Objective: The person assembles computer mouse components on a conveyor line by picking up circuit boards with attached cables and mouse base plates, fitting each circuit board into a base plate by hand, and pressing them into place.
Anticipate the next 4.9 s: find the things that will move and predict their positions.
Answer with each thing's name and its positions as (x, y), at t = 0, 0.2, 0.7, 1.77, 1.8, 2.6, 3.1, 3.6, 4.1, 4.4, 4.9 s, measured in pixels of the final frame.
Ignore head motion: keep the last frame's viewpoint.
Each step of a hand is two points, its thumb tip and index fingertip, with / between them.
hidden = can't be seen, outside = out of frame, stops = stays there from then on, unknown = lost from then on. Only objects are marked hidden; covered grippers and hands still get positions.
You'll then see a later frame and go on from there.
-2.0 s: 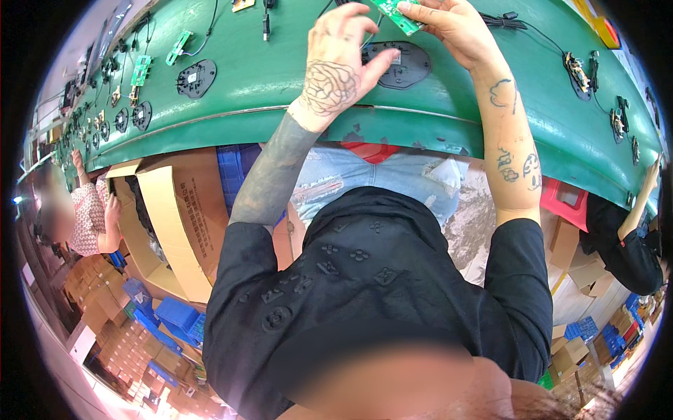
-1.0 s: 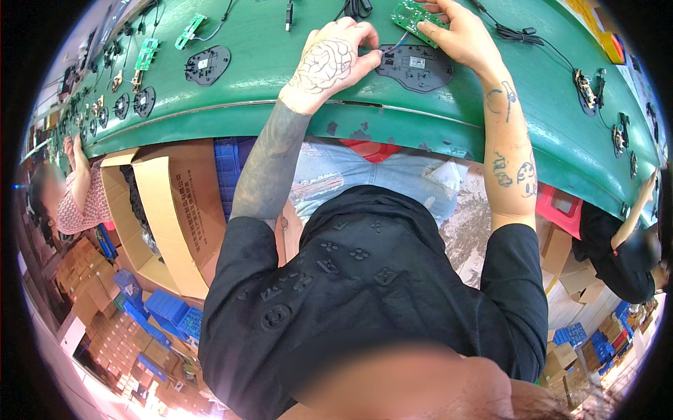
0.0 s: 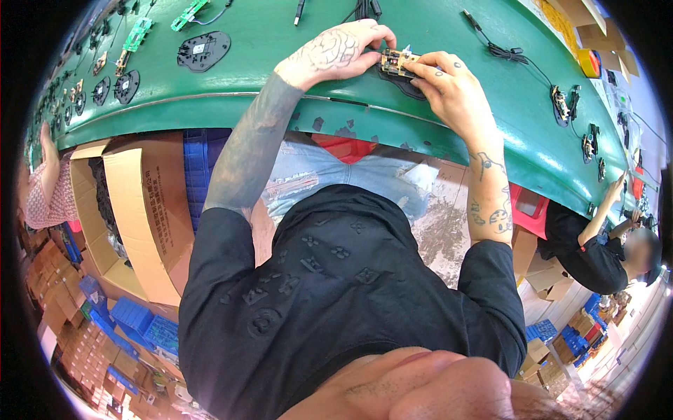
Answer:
green and tan circuit board with cable: (400, 64) (402, 69) (409, 69) (431, 80) (431, 79) (444, 84) (487, 80) (528, 79) stops
black mouse base plate: (408, 78) (409, 81) (417, 83) (435, 90) (435, 90) (448, 94) (491, 89) (531, 87) stops
green and tan circuit board with cable: hidden hidden hidden hidden hidden hidden outside outside (390, 29) (424, 16) (390, 25)
black mouse base plate: (203, 50) (203, 50) (203, 50) (203, 50) (203, 50) (203, 50) (232, 45) (301, 53) (374, 66) stops
left hand: (377, 58)/(390, 47) (375, 61)/(385, 50) (385, 84)/(395, 62) (377, 72)/(379, 63) (379, 73)/(381, 64) (390, 72)/(403, 66) (232, 36)/(230, 19) (297, 67)/(282, 38) (374, 36)/outside (361, 30)/(362, 19) (344, 54)/(334, 51)
right hand: (419, 82)/(408, 64) (419, 86)/(403, 70) (432, 93)/(419, 75) (438, 81)/(440, 74) (438, 81)/(440, 75) (448, 79)/(448, 68) (511, 51)/(517, 45) outside (417, 44)/(402, 18) (433, 26)/(419, 9) (383, 37)/(392, 25)

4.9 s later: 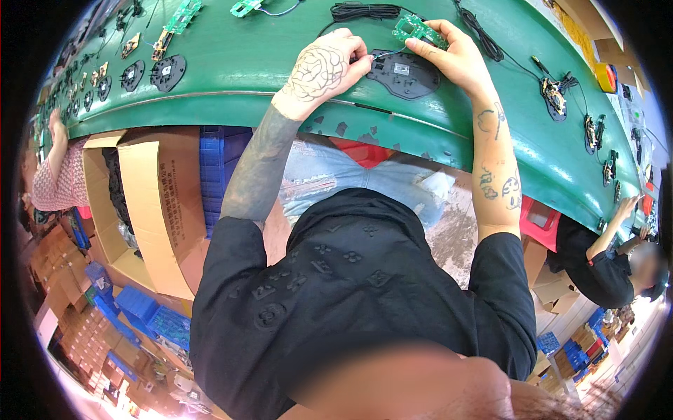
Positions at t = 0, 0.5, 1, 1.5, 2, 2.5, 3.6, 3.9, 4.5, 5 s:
green and tan circuit board with cable: (420, 33) (421, 33) (399, 64) (403, 69) (412, 73) (421, 73) (436, 79) (433, 78) (436, 78) hidden
black mouse base plate: (404, 73) (404, 73) (406, 80) (410, 83) (420, 85) (426, 87) (440, 89) (439, 89) (443, 90) (466, 75)
left hand: (371, 59)/(360, 54) (375, 57)/(388, 48) (377, 59)/(398, 48) (381, 59)/(394, 47) (391, 77)/(400, 59) (407, 83)/(408, 62) (419, 87)/(415, 64) (421, 87)/(415, 64) (425, 91)/(427, 67) (440, 65)/(440, 50)
right hand: (410, 43)/(418, 31) (412, 40)/(425, 25) (415, 82)/(406, 62) (419, 86)/(411, 65) (436, 90)/(421, 72) (444, 94)/(426, 76) (451, 86)/(446, 72) (450, 87)/(451, 79) (450, 86)/(451, 78) (464, 83)/(469, 58)

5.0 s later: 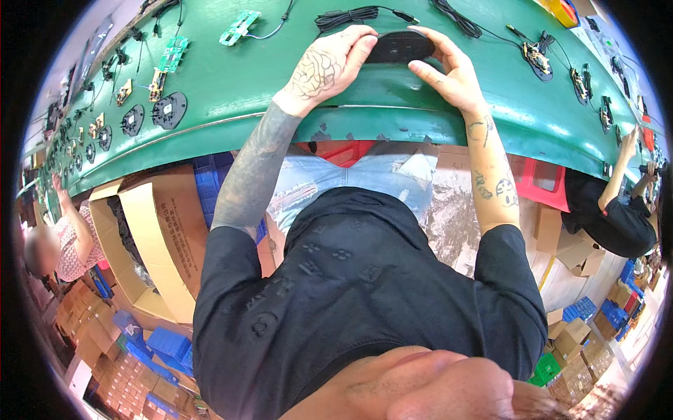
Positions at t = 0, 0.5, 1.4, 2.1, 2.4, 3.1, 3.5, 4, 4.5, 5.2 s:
green and tan circuit board with cable: hidden hidden hidden (393, 54) (387, 57) (406, 62) (407, 62) (411, 61) (419, 65) (425, 61)
black mouse base plate: (400, 47) (394, 58) (386, 56) (401, 64) (396, 68) (414, 73) (415, 71) (418, 72) (425, 75) (421, 68)
left hand: (378, 47)/(377, 34) (381, 49)/(375, 52) (384, 47)/(375, 45) (389, 64)/(390, 43) (384, 69)/(381, 46) (402, 75)/(396, 48) (369, 70)/(365, 60) (376, 62)/(372, 56) (385, 61)/(380, 57) (401, 51)/(396, 42)
right hand: (411, 58)/(409, 32) (400, 54)/(396, 48) (391, 80)/(394, 59) (414, 58)/(413, 43) (409, 70)/(408, 50) (428, 69)/(430, 60) (428, 72)/(429, 60) (428, 70)/(430, 58) (432, 71)/(435, 60) (413, 80)/(411, 63)

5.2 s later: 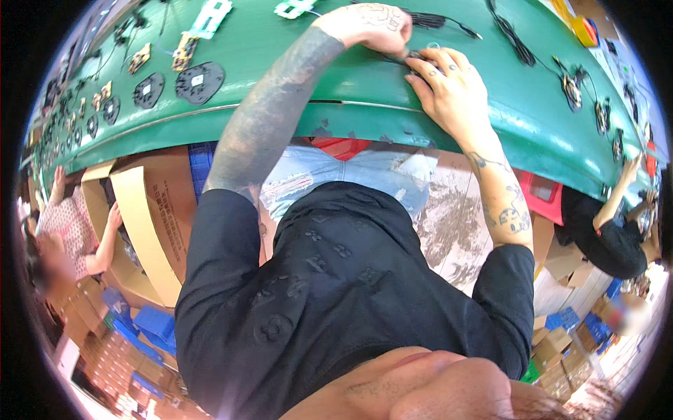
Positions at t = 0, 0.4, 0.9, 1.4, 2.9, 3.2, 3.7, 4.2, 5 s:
green and tan circuit board with cable: (423, 61) (460, 57) (509, 58) stops
black mouse base plate: (419, 67) (461, 65) (516, 69) stops
green and tan circuit board with cable: (296, 6) outside (289, 7) outside (385, 15) (363, 44) (363, 52) (378, 52) (376, 54)
black mouse base plate: (200, 82) (200, 82) (227, 82) (355, 59) (381, 64) (381, 64) (388, 66) (398, 69) (392, 66)
left hand: (401, 49)/(397, 40) (321, 19)/(323, 4) (217, 96)/(205, 78) (347, 66)/(333, 41) (354, 45)/(360, 38) (349, 48)/(364, 39) (358, 54)/(362, 39) (376, 69)/(373, 44) (354, 53)/(351, 49)
right hand: (410, 79)/(409, 62) (498, 46)/(502, 39) (299, 19)/outside outside (402, 16)/(404, 9) (397, 53)/(392, 36) (398, 71)/(390, 61) (416, 75)/(400, 64) (405, 71)/(402, 56)

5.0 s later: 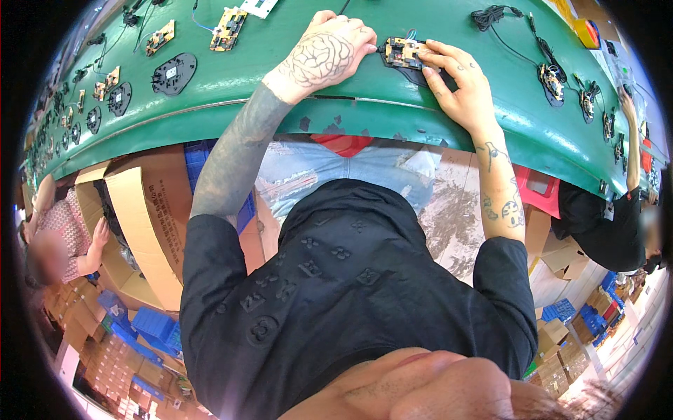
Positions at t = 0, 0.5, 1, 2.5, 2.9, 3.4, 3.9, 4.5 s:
black mouse base plate: (173, 73) (173, 73) (173, 73) (206, 69) (214, 77) (213, 77) (224, 73) (230, 70)
pair of circuit boards with tangled cables: (241, 18) (241, 18) (241, 18) (241, 18) (276, 20) (403, 10) (378, 4) outside
left hand: (372, 48)/(369, 43) (377, 48)/(375, 46) (385, 48)/(383, 45) (209, 75)/(192, 64) (205, 77)/(191, 71) (212, 75)/(206, 78) (216, 75)/(211, 81) (219, 74)/(216, 80)
right hand: (425, 70)/(422, 55) (425, 71)/(423, 57) (432, 72)/(428, 59) (319, 14)/outside (249, 16)/outside outside outside unknown

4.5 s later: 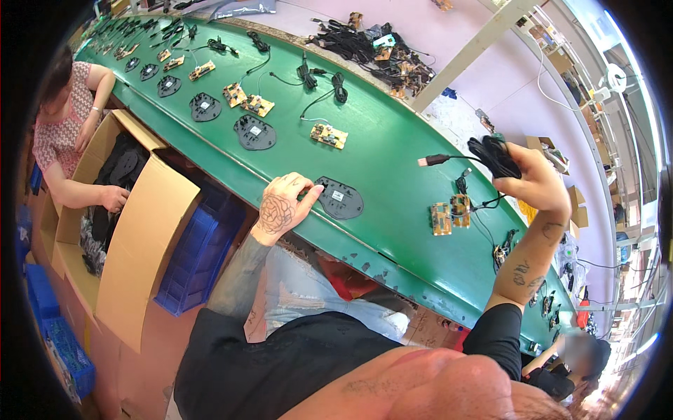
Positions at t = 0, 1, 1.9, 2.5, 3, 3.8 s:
black mouse base plate: (339, 197) (343, 203) (404, 230) (433, 243) stops
green and tan circuit board with cable: (329, 135) (329, 135) (441, 209) (459, 220) (447, 222) (443, 221)
left hand: (319, 189)/(311, 190) (315, 184)/(307, 182) (379, 233)/(386, 208) (412, 207)/(408, 200) (398, 213)/(393, 208) (395, 222)/(394, 214)
right hand: (498, 183)/(491, 160) (375, 96)/(362, 82) (416, 209)/(428, 187) (452, 211)/(436, 208) (439, 209)/(428, 208) (438, 212)/(443, 206)

